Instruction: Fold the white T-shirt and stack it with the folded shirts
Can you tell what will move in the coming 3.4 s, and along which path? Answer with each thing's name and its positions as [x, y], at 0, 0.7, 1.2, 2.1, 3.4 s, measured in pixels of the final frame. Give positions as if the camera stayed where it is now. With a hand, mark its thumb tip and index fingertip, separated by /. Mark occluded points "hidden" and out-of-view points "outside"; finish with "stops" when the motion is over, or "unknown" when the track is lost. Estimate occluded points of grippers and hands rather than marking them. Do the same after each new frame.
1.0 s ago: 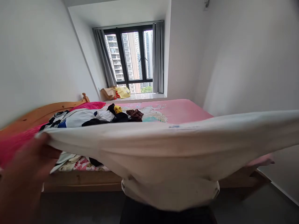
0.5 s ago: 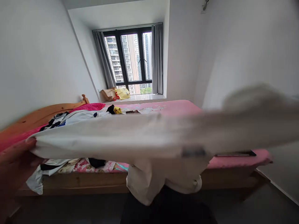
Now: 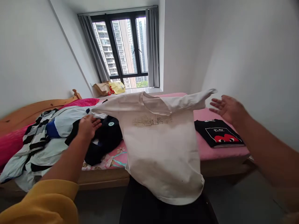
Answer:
white T-shirt: [160, 144] [158, 153] [156, 154] [160, 157] [160, 158]
left hand: [94, 112]/[95, 113] [127, 168]/[129, 163] [118, 171]/[116, 172] [105, 200]/[108, 189] [116, 194]/[117, 182]
right hand: [216, 117]/[209, 117] [188, 176]/[186, 174] [189, 178]/[184, 165] [215, 189]/[218, 190] [214, 179]/[211, 173]

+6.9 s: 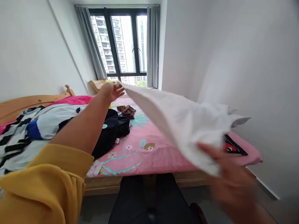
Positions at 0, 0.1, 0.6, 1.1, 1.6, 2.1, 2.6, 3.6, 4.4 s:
white T-shirt: [185, 121] [170, 128] [156, 148] [156, 148] [154, 147] [155, 144] [153, 145] [156, 151] [155, 150]
left hand: [118, 83]/[121, 82] [107, 106]/[110, 105] outside [107, 207]/[107, 202] [129, 181]/[128, 174] [131, 180]/[130, 178] [119, 187]/[118, 183] [112, 183]/[109, 181] [111, 188]/[110, 186]
right hand: [192, 159]/[190, 142] [156, 172]/[153, 156] outside [145, 196]/[146, 196] [151, 191]/[150, 189] [152, 187]/[152, 185] [210, 158]/[210, 156] [208, 167]/[206, 170] [202, 176]/[199, 170]

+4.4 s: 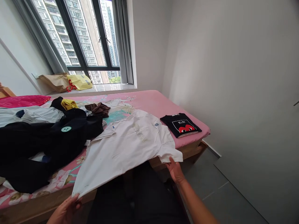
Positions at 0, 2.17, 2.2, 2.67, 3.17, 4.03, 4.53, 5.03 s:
white T-shirt: [130, 144] [139, 159] [138, 158] [137, 150] [137, 150] [135, 152] [134, 152] [138, 151]
black garment with round green logo: [44, 143] [44, 143] [44, 143] [46, 146] [34, 148] [48, 144] stops
left hand: [81, 195]/[79, 194] [79, 194]/[76, 196] [79, 189]/[76, 190] [95, 138]/[97, 133] [83, 134]/[85, 128] [98, 135]/[96, 138] [95, 128]/[95, 131] [100, 125]/[99, 128]
right hand: [170, 156]/[169, 152] [168, 139]/[169, 139] [164, 139]/[166, 139] [126, 149]/[125, 145] [127, 147]/[127, 144] [141, 115]/[142, 115] [144, 113]/[144, 113] [147, 113]/[149, 112]

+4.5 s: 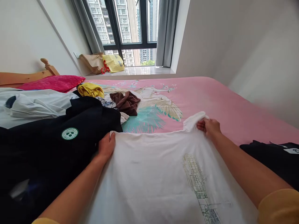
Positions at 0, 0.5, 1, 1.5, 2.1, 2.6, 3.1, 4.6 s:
white T-shirt: [168, 184] [173, 178] [172, 179] [181, 181] [178, 180] [175, 178] [182, 181] [168, 176]
left hand: [115, 133]/[115, 137] [123, 126]/[121, 128] [130, 143]/[131, 135] [150, 186]/[151, 164] outside/[107, 210] outside outside outside
right hand: [201, 119]/[201, 120] [203, 119]/[208, 117] [190, 140]/[188, 132] [193, 171]/[189, 156] outside/[224, 212] outside outside outside

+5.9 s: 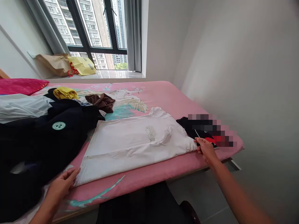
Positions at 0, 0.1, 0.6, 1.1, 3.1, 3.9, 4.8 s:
white T-shirt: [138, 143] [137, 143] [138, 143] [140, 144] [140, 152] [141, 152] [136, 150]
right hand: [196, 138]/[195, 138] [195, 142]/[195, 141] [192, 146]/[194, 147] [192, 150]/[194, 152] [200, 159]/[202, 160] [171, 152]/[170, 145] [178, 132]/[178, 133]

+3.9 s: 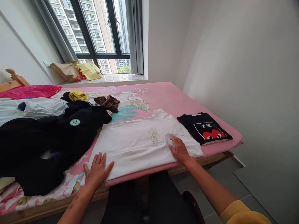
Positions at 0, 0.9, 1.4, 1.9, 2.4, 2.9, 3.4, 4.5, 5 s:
left hand: [110, 162]/[104, 154] [162, 137]/[163, 139] [169, 140]/[173, 138] [169, 143]/[167, 135] [105, 154]/[104, 146] [133, 175]/[134, 159] [115, 183]/[116, 167] [118, 132]/[116, 127] [110, 127]/[112, 123]
right hand: [171, 145]/[171, 138] [178, 128]/[178, 129] [171, 137]/[168, 134] [169, 139]/[167, 132] [169, 141]/[169, 134] [169, 141]/[169, 134] [162, 145]/[161, 146] [155, 125]/[156, 121] [160, 115]/[163, 109]

